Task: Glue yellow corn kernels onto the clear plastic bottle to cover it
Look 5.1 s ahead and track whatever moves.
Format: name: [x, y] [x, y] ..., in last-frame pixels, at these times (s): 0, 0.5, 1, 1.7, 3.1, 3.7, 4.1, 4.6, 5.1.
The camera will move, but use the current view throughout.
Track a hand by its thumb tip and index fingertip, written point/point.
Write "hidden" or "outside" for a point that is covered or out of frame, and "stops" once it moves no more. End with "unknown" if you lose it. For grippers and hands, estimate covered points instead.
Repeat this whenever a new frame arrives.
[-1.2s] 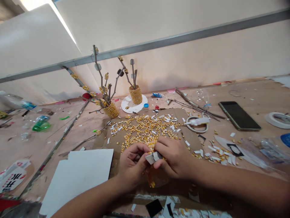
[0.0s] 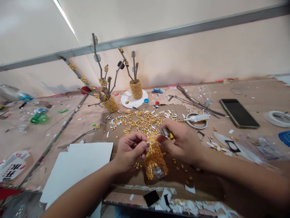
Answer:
yellow utility knife: [168, 134] [172, 143] [171, 157] [177, 189] [171, 194] [173, 195] [171, 193] [169, 192] [179, 184]
yellow corn kernel: [148, 143] [153, 144] [153, 143] [157, 171] [155, 171] [157, 171] [156, 170] [154, 169] hidden
left hand: [148, 142]/[145, 144] [155, 144]/[153, 146] [156, 144]/[155, 145] [152, 153]/[152, 137] [156, 152]/[156, 134] [156, 152]/[156, 136] [156, 152]/[156, 136] [156, 152]/[156, 136] [137, 141]/[135, 146]
right hand: [157, 135]/[163, 137] [157, 141]/[157, 147] [161, 146]/[151, 145] [164, 175]/[156, 175] [160, 179]/[155, 172] [161, 180]/[158, 173] [161, 179]/[157, 172] [158, 179]/[156, 172] [168, 169]/[162, 164]

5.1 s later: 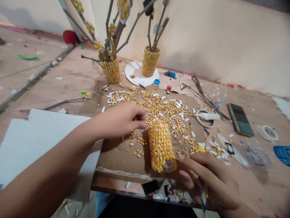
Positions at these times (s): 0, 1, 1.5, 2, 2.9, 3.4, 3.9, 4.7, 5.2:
yellow utility knife: [203, 187] [203, 189] [204, 168] [208, 179] [206, 153] [183, 152] [185, 163] [191, 167] [205, 186]
yellow corn kernel: hidden hidden hidden [175, 158] [179, 140] [176, 146] hidden hidden [180, 151]
left hand: [145, 126]/[141, 130] [142, 144]/[144, 149] [138, 140]/[136, 144] [178, 162]/[180, 159] [187, 146]/[176, 140] [182, 153]/[178, 148] [175, 159]/[181, 164] [180, 165]/[180, 170] [179, 153]/[176, 157]
right hand: [185, 165]/[179, 159] [184, 162]/[183, 157] [191, 148]/[190, 144] [188, 159]/[191, 157] [193, 159]/[190, 143] [180, 160]/[177, 149] [192, 185]/[175, 157] [202, 188]/[181, 161] [189, 164]/[182, 158]

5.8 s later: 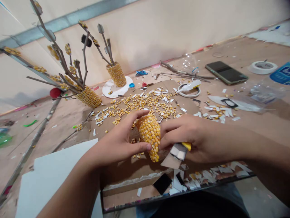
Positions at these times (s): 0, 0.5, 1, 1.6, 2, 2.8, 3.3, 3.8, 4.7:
yellow utility knife: [181, 150] [180, 145] [184, 156] [185, 159] [185, 101] [173, 105] [173, 108] [170, 112] [170, 111]
left hand: [154, 147]/[150, 113] [154, 146]/[151, 112] [154, 145]/[152, 112] [154, 146]/[152, 112] [144, 127]/[144, 110] [118, 115]/[105, 110] [112, 114]/[113, 118] [110, 121]/[114, 122] [110, 125]/[112, 130]
right hand: [168, 152]/[163, 158] [170, 146]/[161, 152] [172, 153]/[162, 158] [174, 154]/[167, 161] [171, 103]/[170, 108] [171, 109]/[168, 109] [167, 111]/[169, 112] [164, 114]/[168, 115] [165, 114]/[167, 114]

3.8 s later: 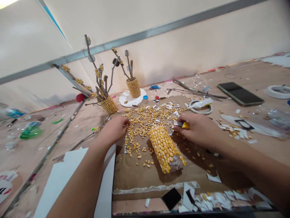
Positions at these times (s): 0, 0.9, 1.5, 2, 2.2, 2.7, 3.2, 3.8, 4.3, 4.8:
yellow utility knife: [183, 125] [182, 124] [184, 124] [181, 177] [184, 174] [180, 142] [172, 151] [173, 155] [196, 170] [207, 131]
yellow corn kernel: hidden hidden hidden hidden [166, 149] [163, 140] [162, 146] [165, 151] [168, 143] [169, 145]
left hand: [126, 127]/[129, 128] [125, 130]/[126, 135] [132, 129]/[132, 131] [166, 156]/[161, 156] [174, 156]/[166, 153] [168, 140]/[160, 144] [166, 146]/[159, 148] [168, 152]/[166, 158] [176, 147]/[167, 151] [175, 142]/[165, 149]
right hand: [177, 126]/[180, 127] [177, 126]/[179, 127] [180, 127]/[175, 124] [174, 158]/[162, 152] [176, 158]/[167, 150] [173, 155]/[175, 144] [177, 162]/[164, 151] [177, 161]/[175, 154] [176, 159]/[168, 151] [189, 123]/[191, 131]

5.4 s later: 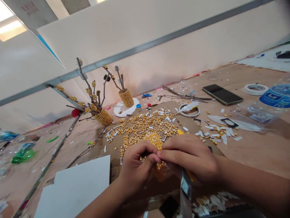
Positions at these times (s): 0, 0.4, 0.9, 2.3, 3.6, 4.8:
yellow utility knife: [186, 182] [179, 148] [175, 152] [174, 148] [182, 127] [167, 157]
left hand: [166, 156]/[161, 162] [163, 185]/[156, 136] [163, 188]/[156, 132] [162, 185]/[155, 132] [151, 141]/[153, 140] [162, 155]/[156, 157]
right hand: [167, 164]/[158, 160] [173, 159]/[175, 164] [172, 164]/[176, 169] [168, 161]/[165, 154] [165, 131]/[167, 136] [159, 170]/[170, 158]

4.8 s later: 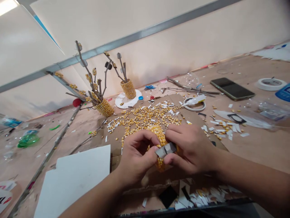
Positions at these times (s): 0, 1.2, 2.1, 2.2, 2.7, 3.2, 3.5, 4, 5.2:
yellow utility knife: [169, 149] [188, 141] [182, 148] [180, 149] [178, 145] [179, 144] [179, 145] [180, 137] [181, 118]
left hand: [164, 146]/[158, 148] [163, 150]/[158, 151] [164, 177]/[163, 127] [164, 173]/[163, 126] [162, 174]/[164, 126] [163, 173]/[165, 125] [162, 171]/[164, 125] [162, 174]/[163, 125] [158, 173]/[165, 137]
right hand: [161, 161]/[172, 150] [169, 139]/[172, 137] [181, 155]/[180, 156] [181, 155]/[181, 156] [173, 153]/[180, 153] [173, 151]/[179, 153] [173, 154]/[180, 154] [171, 144]/[178, 146] [186, 124]/[184, 125]

